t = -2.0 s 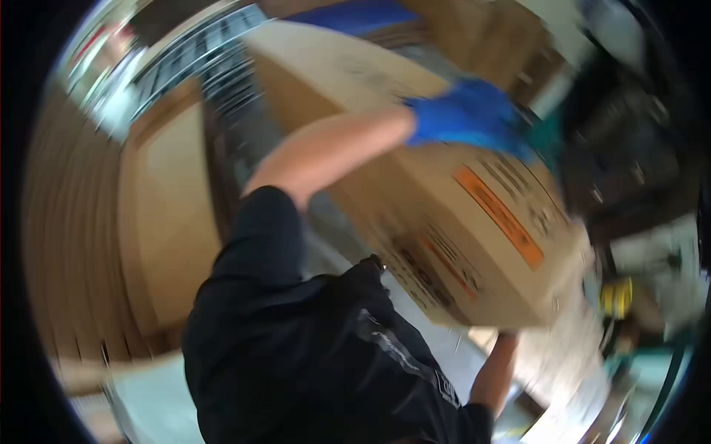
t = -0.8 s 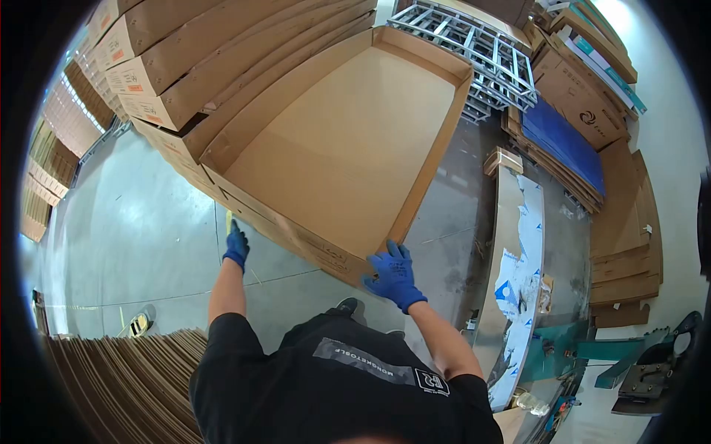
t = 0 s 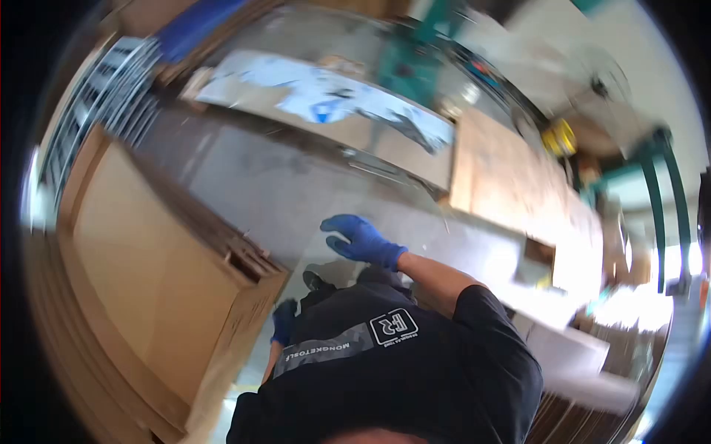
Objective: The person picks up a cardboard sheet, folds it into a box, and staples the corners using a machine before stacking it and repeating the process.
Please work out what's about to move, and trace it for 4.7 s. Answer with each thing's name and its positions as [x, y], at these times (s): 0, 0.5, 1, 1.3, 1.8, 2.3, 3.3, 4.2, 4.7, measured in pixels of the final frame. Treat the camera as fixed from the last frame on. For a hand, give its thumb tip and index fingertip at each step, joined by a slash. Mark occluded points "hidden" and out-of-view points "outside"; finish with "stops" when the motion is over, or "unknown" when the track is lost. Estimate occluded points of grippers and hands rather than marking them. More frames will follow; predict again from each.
printed brown cardboard box tray: hidden [560, 319] [569, 316] [518, 235] [425, 173] [421, 174] [486, 85] [430, 108] [461, 128]
left hand: [295, 306]/[293, 303] [514, 313]/[517, 293] [523, 292]/[521, 286] [454, 172]/[457, 171] [335, 103]/[319, 107] [339, 143]/[342, 145] [432, 6]/[447, 16] [516, 61]/[526, 55] [357, 31]/[361, 29]
right hand: [332, 242]/[326, 228] [541, 311]/[549, 313] [536, 322]/[546, 323] [540, 264]/[559, 260] [433, 171]/[450, 179] [417, 155]/[432, 167] [547, 60]/[545, 63] [449, 92]/[450, 94] [568, 211]/[581, 220]

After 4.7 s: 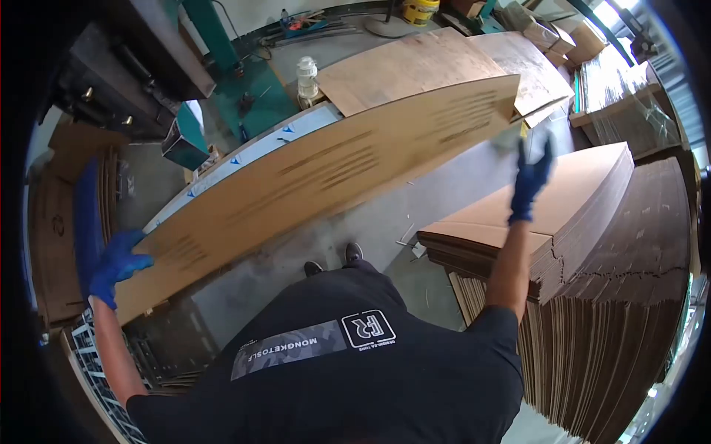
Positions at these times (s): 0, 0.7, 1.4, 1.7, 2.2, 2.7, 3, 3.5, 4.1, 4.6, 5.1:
printed brown cardboard box tray: [322, 178] [180, 274] [164, 214] [161, 214] [205, 225] [129, 222] [192, 134] [282, 180] [297, 200] [258, 151] [285, 135]
left hand: [160, 256]/[160, 229] [185, 217]/[184, 217] [105, 146]/[110, 157] [101, 168]/[104, 179] [124, 165]/[120, 176] unknown
right hand: [504, 145]/[524, 133] [233, 176]/[228, 184] [233, 105]/[238, 115] [241, 118]/[232, 125] [385, 135]/[379, 129] [513, 9]/outside outside [284, 167]/[302, 149] [271, 186]/[295, 167] [328, 13]/[337, 16] outside/[324, 2]

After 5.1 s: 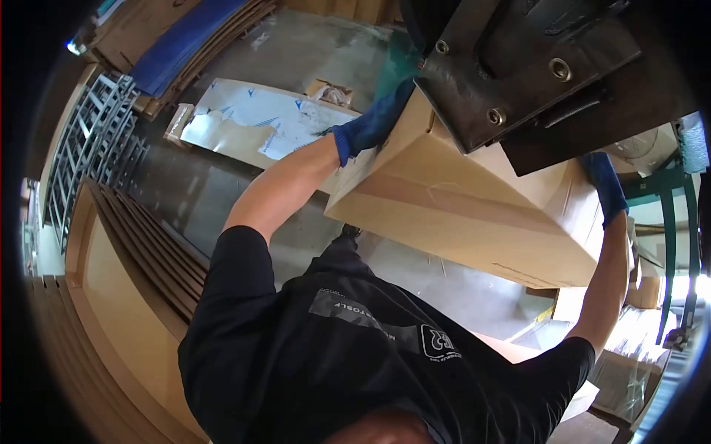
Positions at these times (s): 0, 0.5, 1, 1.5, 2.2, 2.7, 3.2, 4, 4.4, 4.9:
printed brown cardboard box tray: [467, 205] [457, 201] [404, 268] [412, 217] [266, 184] [315, 127] [311, 124] [300, 194] [129, 369] [137, 388]
left hand: [412, 85]/[431, 85] [369, 139]/[379, 122] [468, 291]/[508, 243] [284, 120]/[294, 101] [354, 196]/[361, 193] [389, 34]/[394, 35] [308, 16]/[294, 21] [297, 159]/[259, 161] unknown
right hand: [580, 154]/[576, 151] [570, 181]/[571, 186] [361, 223]/[383, 217] [513, 324]/[506, 319] [419, 203]/[397, 214] [462, 128]/[449, 126] [444, 121]/[434, 112] [451, 208]/[446, 207] [209, 306]/[209, 305] [187, 385]/[178, 375]

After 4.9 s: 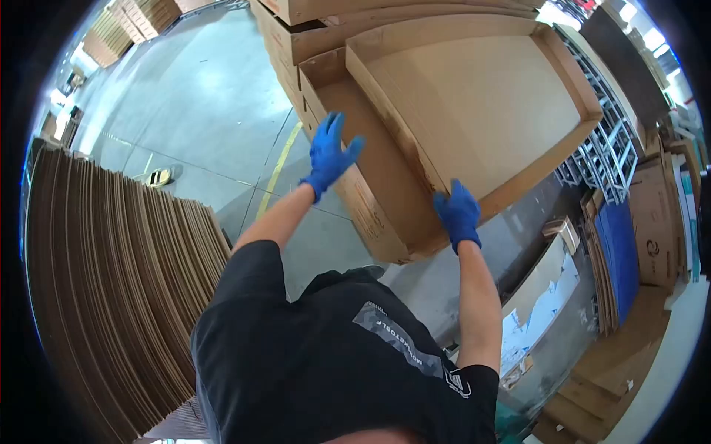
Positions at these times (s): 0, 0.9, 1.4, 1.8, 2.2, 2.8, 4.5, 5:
printed brown cardboard box tray: [472, 111] [471, 66] stops
printed brown cardboard box tray: hidden hidden outside outside outside [399, 432] outside outside
left hand: [360, 139]/[343, 116] [408, 431]/[428, 438] [233, 427]/[237, 423] outside [404, 443]/outside [475, 394]/[481, 383] outside [555, 441]/[553, 440]
right hand: [439, 193]/[452, 188] [422, 435]/[428, 441] [219, 437]/[209, 438] [220, 434]/[212, 433] outside [408, 440]/outside outside outside

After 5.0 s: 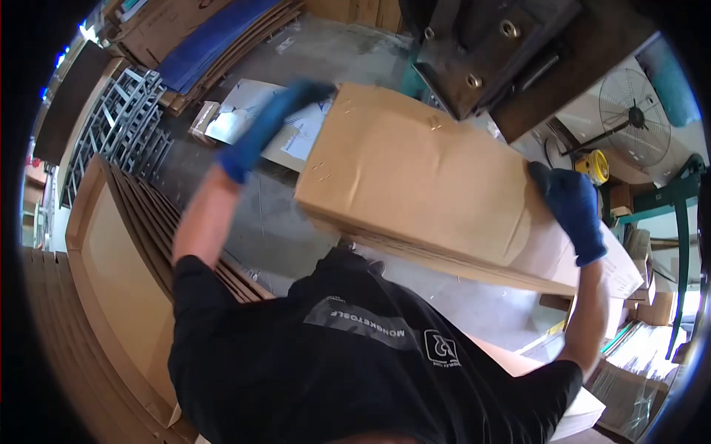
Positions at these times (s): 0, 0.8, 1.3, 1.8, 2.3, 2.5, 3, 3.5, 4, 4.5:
printed brown cardboard box tray: [444, 183] [428, 238] [301, 186] [322, 122] [324, 117] [326, 125] [381, 181] [374, 162] [431, 208] [418, 191]
left hand: [309, 100]/[325, 88] [318, 164]/[350, 134] [377, 190]/[365, 186] [396, 30]/[384, 30] [360, 23]/[339, 29] [336, 42]/[326, 44] [407, 84]/[404, 64] [123, 56]/[122, 45] [333, 133]/[340, 129] [375, 132]/[364, 105]
right hand: [538, 173]/[550, 192] [562, 337]/[568, 336] [417, 194]/[404, 189] [460, 115]/[450, 109] [453, 110]/[443, 106] [446, 133]/[442, 119] [513, 279]/[513, 267] [682, 308]/[691, 297] [442, 202]/[471, 190] [426, 199]/[446, 201]

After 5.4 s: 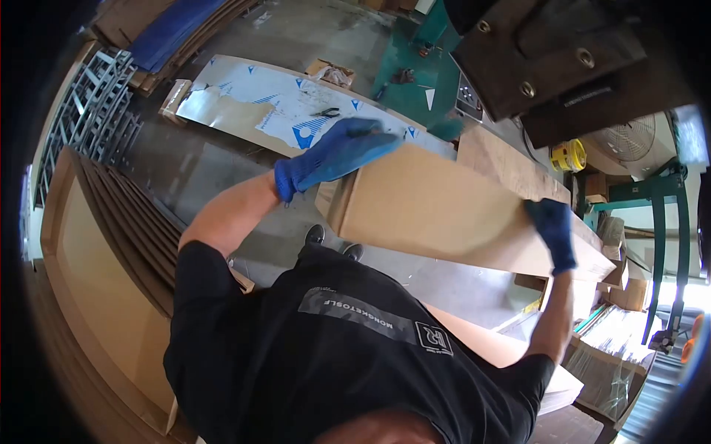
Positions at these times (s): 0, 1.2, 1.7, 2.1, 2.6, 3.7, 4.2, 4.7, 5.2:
printed brown cardboard box tray: [444, 211] [469, 176] [463, 250] [432, 218] [305, 148] [322, 94] [321, 112] [291, 161] [111, 388]
left hand: [387, 142]/[388, 145] [387, 110]/[387, 90] [501, 254]/[531, 230] [303, 95]/[317, 87] [389, 203]/[397, 181] outside/[334, 2] [330, 32]/[306, 33] [365, 113]/[312, 100] unknown
right hand: [526, 202]/[538, 220] [570, 151]/[571, 167] [352, 193]/[361, 189] [499, 294]/[505, 289] [445, 184]/[434, 192] [463, 105]/[449, 101] [443, 139]/[433, 130] [426, 187]/[419, 191] [174, 378]/[165, 371]

